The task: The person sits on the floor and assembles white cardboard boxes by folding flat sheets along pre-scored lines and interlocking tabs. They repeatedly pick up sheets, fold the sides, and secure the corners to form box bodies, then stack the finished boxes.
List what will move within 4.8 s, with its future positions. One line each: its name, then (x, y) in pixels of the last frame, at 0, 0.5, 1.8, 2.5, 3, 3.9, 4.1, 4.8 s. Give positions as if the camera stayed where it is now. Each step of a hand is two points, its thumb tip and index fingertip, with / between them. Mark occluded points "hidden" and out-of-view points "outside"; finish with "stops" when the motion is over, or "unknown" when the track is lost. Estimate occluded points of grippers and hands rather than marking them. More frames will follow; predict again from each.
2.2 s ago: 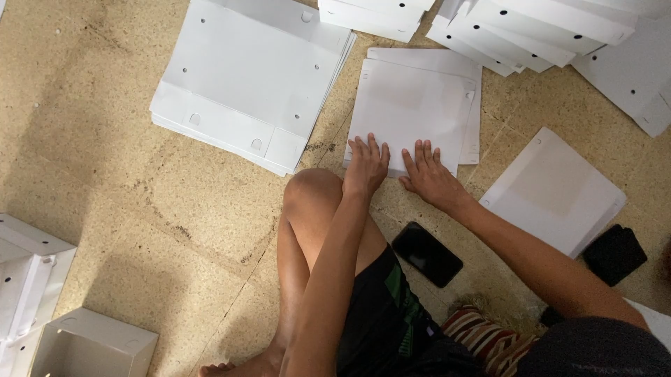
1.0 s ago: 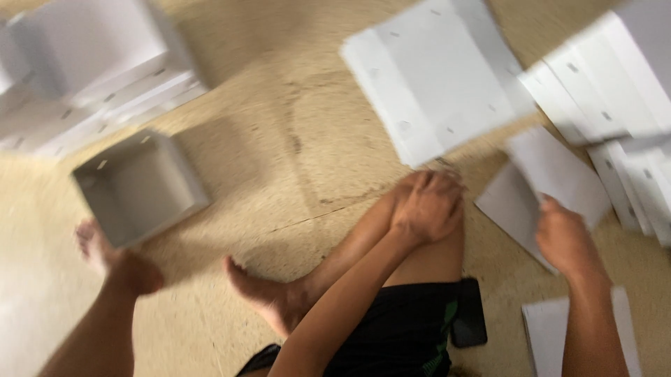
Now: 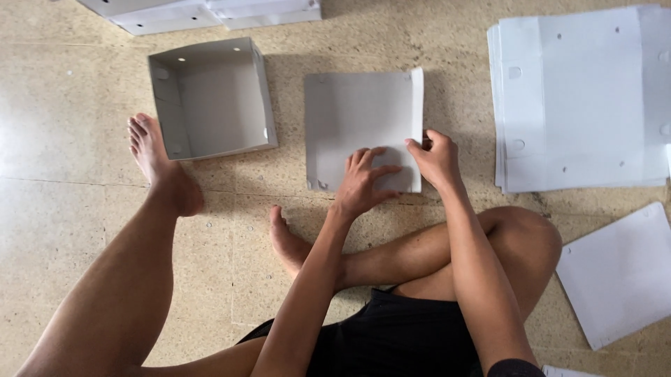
white cardboard lid: (364, 131) (363, 116) (358, 180) (354, 176) (357, 179) (358, 178) (356, 177) (357, 184)
left hand: (399, 197)/(400, 170) (392, 177)/(390, 174) (415, 157)/(413, 142) (408, 144)/(411, 134) (407, 143)/(408, 139) (404, 135)/(406, 136) stops
right hand: (410, 144)/(415, 145) (415, 157)/(415, 156) (416, 141)/(413, 131) (413, 136)/(412, 129) (417, 139)/(417, 129) (413, 135)/(415, 125) (411, 137)/(412, 128) (411, 142)/(412, 127)

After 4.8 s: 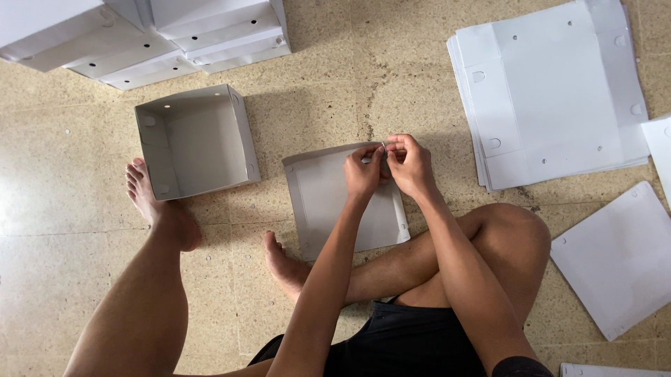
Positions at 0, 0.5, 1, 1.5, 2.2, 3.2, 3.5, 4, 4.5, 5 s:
white cardboard lid: (345, 200) (343, 197) (345, 198) (342, 137) (315, 140) stops
left hand: (383, 148)/(383, 146) (385, 145)/(385, 149) (376, 160)/(376, 146) (377, 203)/(376, 196) (367, 162)/(369, 162) (371, 171)/(370, 163) (369, 169)/(370, 165) (369, 168)/(371, 164) (368, 167)/(370, 166) (370, 172)/(370, 172)
right hand: (391, 153)/(390, 139) (386, 152)/(386, 144) (390, 147)/(391, 145) (391, 161)/(401, 154) (376, 164)/(380, 148) (373, 169)/(387, 147) (372, 167)/(380, 150) (373, 167)/(378, 150) (375, 169)/(375, 160) (375, 171)/(375, 160)

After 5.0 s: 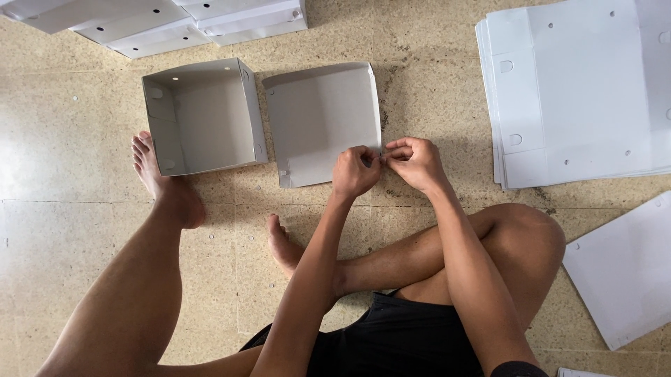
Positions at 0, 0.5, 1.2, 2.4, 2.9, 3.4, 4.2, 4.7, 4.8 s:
white cardboard lid: (323, 125) (321, 133) (325, 134) (374, 120) (361, 115) (362, 106) (349, 172) (350, 180) (347, 180)
left hand: (379, 162)/(379, 162) (381, 160)/(381, 164) (386, 156)/(385, 153) (360, 214)/(374, 157) (356, 183)/(360, 178) (367, 172)/(376, 172) (406, 163)/(404, 150) (407, 151)/(407, 146) (408, 150)/(406, 147)
right hand: (384, 162)/(385, 150) (381, 165)/(385, 150) (392, 157)/(391, 157) (443, 132)/(444, 130) (380, 171)/(416, 140) (395, 165)/(400, 160) (415, 148)/(412, 142) (417, 145)/(412, 141) (418, 151)/(412, 142)

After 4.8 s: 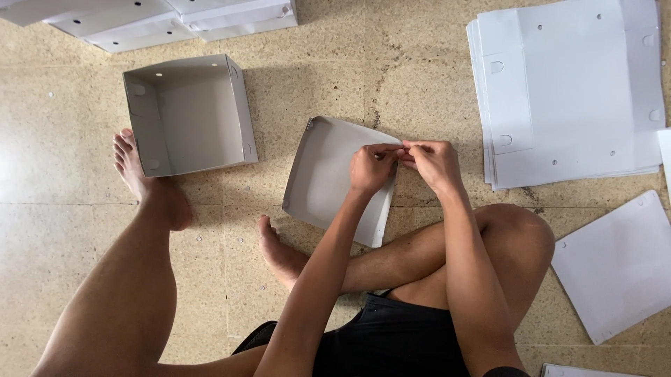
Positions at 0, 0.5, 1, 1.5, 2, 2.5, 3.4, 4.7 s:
white cardboard lid: (341, 181) (340, 185) (335, 184) (336, 185) (337, 184) (338, 182) (339, 186) (365, 143)
left hand: (402, 150)/(400, 147) (391, 151)/(392, 148) (385, 152)/(384, 145) (384, 151)/(386, 147) (386, 149)/(385, 146) (384, 147)/(386, 145) (377, 147)/(379, 138) (407, 215)/(395, 183)
right hand: (412, 152)/(406, 142) (401, 152)/(402, 140) (392, 147)/(400, 132) (390, 150)/(397, 134) (390, 147)/(398, 131) (387, 144)/(396, 128) (387, 147)/(386, 138) (417, 132)/(424, 127)

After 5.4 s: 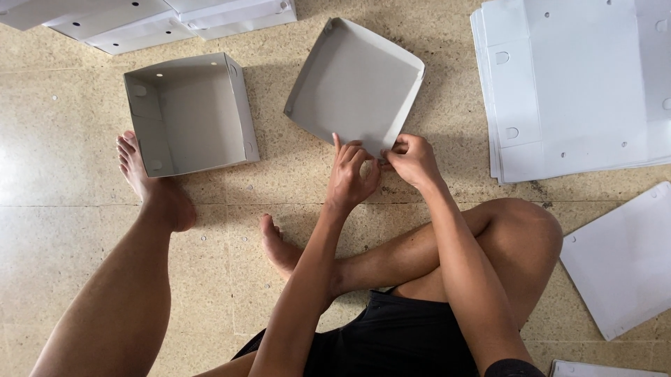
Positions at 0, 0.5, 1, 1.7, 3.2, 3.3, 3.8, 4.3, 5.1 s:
white cardboard lid: (355, 89) (346, 85) (340, 87) (330, 95) (348, 97) (353, 104) (344, 105) (344, 104) (354, 130)
left hand: (375, 162)/(372, 161) (372, 153)/(369, 152) (371, 148)/(377, 138) (373, 148)/(374, 146) (364, 150)/(362, 120) (354, 155)/(327, 132) (333, 168)/(305, 143) (332, 164)/(311, 143) (298, 111)/(299, 84)
right hand: (379, 152)/(381, 148) (379, 147)/(378, 143) (377, 145)/(385, 134) (373, 147)/(382, 135) (400, 146)/(402, 144) (408, 144)/(409, 146) (394, 156)/(400, 138) (395, 149)/(395, 137) (393, 76)/(390, 58)

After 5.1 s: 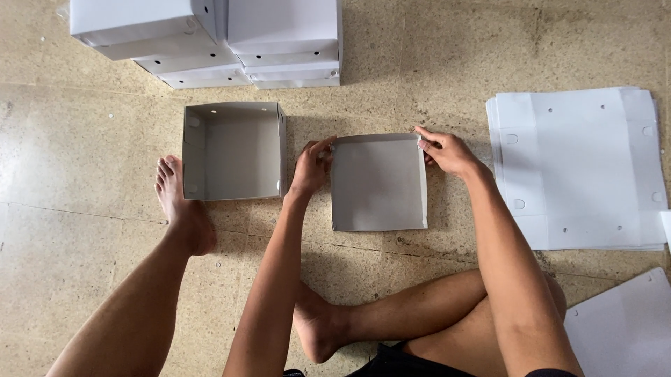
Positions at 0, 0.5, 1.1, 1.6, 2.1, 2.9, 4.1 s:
white cardboard lid: (379, 182) (379, 183) (378, 187) (412, 199) (504, 134) (403, 104) (396, 152)
open cardboard box body: (235, 151) (235, 151) (235, 151) (235, 152) (351, 172) (394, 166) (392, 193)
left hand: (329, 158)/(335, 137) (337, 158)/(334, 142) (342, 153)/(341, 143) (214, 177)/(171, 170) (314, 182)/(278, 160) (366, 223)/(345, 166) (369, 211)/(326, 164)
right hand: (420, 142)/(419, 127) (414, 146)/(416, 135) (410, 150)/(413, 139) (469, 167)/(467, 163) (568, 126)/(572, 104) (456, 123)/(461, 105) (438, 209)/(437, 184)

